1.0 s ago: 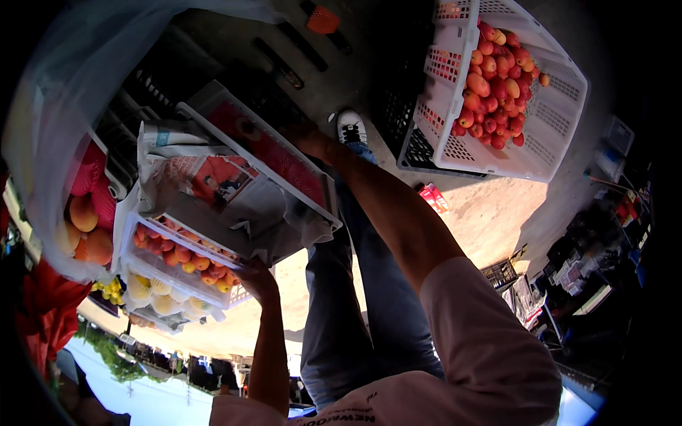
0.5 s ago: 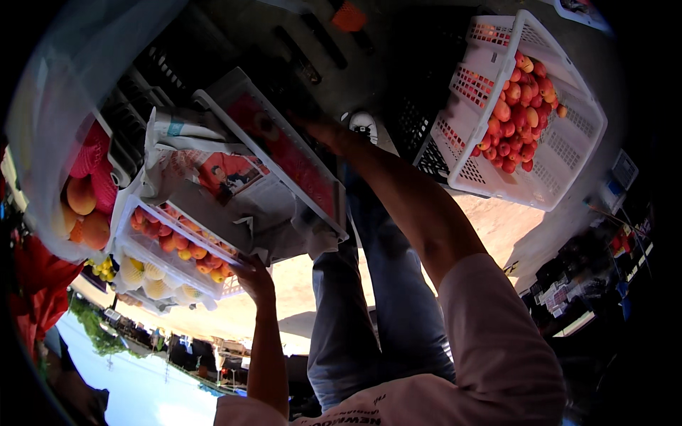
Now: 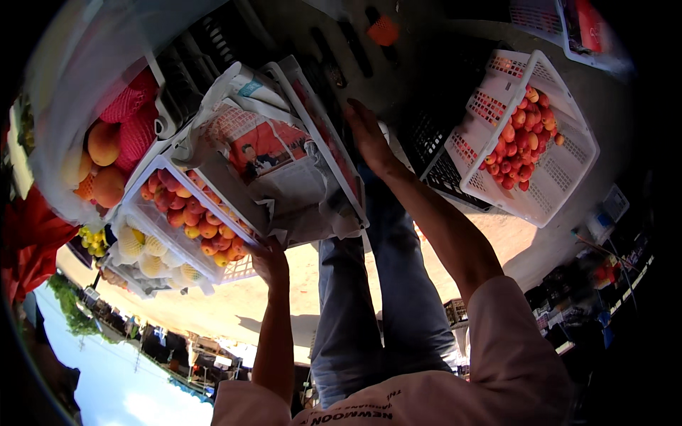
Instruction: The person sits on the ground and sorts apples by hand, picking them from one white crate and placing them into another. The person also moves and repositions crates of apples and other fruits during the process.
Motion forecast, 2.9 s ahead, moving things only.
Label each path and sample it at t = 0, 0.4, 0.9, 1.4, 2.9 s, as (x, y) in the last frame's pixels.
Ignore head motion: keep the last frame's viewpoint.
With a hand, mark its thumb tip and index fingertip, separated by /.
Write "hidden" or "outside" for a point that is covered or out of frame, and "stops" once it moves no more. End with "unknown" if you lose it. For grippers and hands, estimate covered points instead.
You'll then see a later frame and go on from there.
newspaper-lined white crate: (275, 160) (273, 159) (277, 162) (320, 129) (334, 127)
left hand: (265, 237)/(253, 238) (274, 234)/(253, 230) (272, 234)/(254, 233) (278, 270)/(289, 256) (266, 264)/(266, 253)
right hand: (345, 112)/(344, 100) (321, 140)/(321, 114) (321, 142)/(328, 114) (385, 165)/(370, 160) (356, 195)/(340, 188)

